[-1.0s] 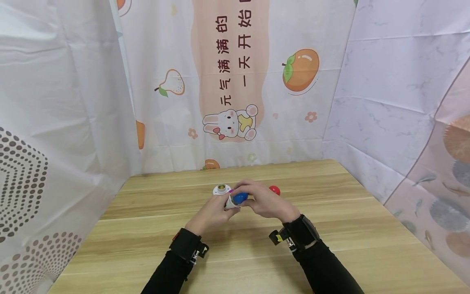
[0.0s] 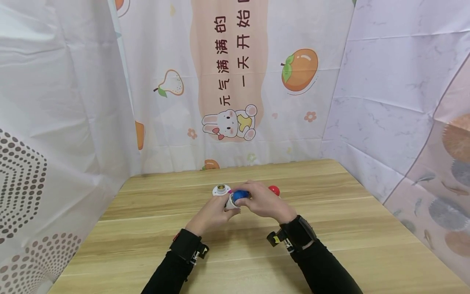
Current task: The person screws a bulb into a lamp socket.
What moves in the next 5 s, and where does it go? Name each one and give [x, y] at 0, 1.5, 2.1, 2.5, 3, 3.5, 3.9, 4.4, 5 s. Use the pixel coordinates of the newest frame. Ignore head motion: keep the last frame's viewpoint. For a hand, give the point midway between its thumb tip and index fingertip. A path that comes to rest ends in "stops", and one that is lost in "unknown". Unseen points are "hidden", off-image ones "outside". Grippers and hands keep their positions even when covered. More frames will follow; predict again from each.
blue light bulb: [240, 195] [240, 189] [236, 182] [236, 183] [238, 186] [239, 193] [239, 199] [241, 204] [241, 205]
white plug-in lamp socket: [231, 203] [233, 199] [235, 195] [236, 196] [237, 197] [239, 203] [240, 210] [242, 215] [241, 216]
left hand: [245, 204] [242, 205] [243, 199] [244, 200] [243, 201] [243, 206] [244, 214] stops
right hand: [237, 198] [241, 189] [240, 196] [239, 196] [239, 197] [243, 204] [245, 212] [245, 216] [247, 217]

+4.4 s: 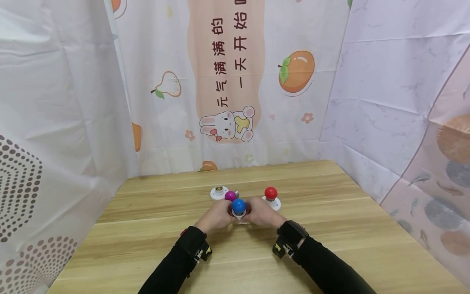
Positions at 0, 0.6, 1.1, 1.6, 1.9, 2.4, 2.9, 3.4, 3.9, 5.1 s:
left hand: [242, 220] [243, 218] [243, 215] [227, 216] [219, 202] [220, 192] [224, 197] [223, 198] [221, 200] [214, 191]
right hand: [243, 218] [244, 218] [244, 215] [245, 214] [245, 215] [245, 215] [245, 215] [246, 215] [245, 215] [250, 206]

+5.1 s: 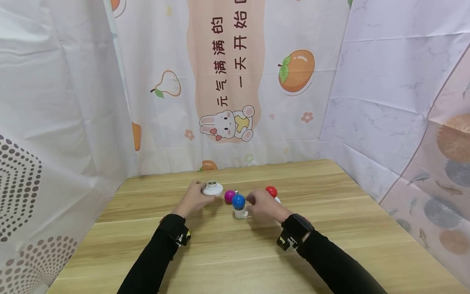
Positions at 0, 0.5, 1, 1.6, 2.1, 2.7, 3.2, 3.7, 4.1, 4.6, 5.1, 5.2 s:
round white lamp socket: [212, 189] [223, 186] [234, 192] [235, 196] [233, 197] [225, 198] [216, 191] [213, 191] stops
left hand: [215, 191] [225, 189] [236, 196] [243, 198] [244, 200] [234, 200] [224, 192] stops
right hand: [250, 206] [244, 193] [243, 194] [242, 197] [240, 198] [242, 196] [239, 185] [232, 184] [230, 192] [231, 200] stops

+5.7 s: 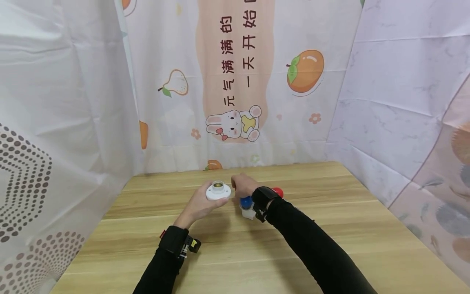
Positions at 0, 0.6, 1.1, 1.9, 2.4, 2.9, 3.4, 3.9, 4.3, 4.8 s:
round white lamp socket: [218, 191] [219, 193] [222, 195] [225, 196] [228, 197] [233, 199] [235, 202] stops
magenta light bulb: hidden [239, 183] [242, 179] [247, 181] [250, 181] [250, 186] [250, 190] [248, 193] stops
left hand: [227, 193] [229, 195] [231, 197] [235, 200] [238, 201] [241, 204] [243, 207] stops
right hand: [239, 193] [240, 186] [241, 181] [247, 181] [250, 182] [249, 187] [249, 191] [248, 196] stops

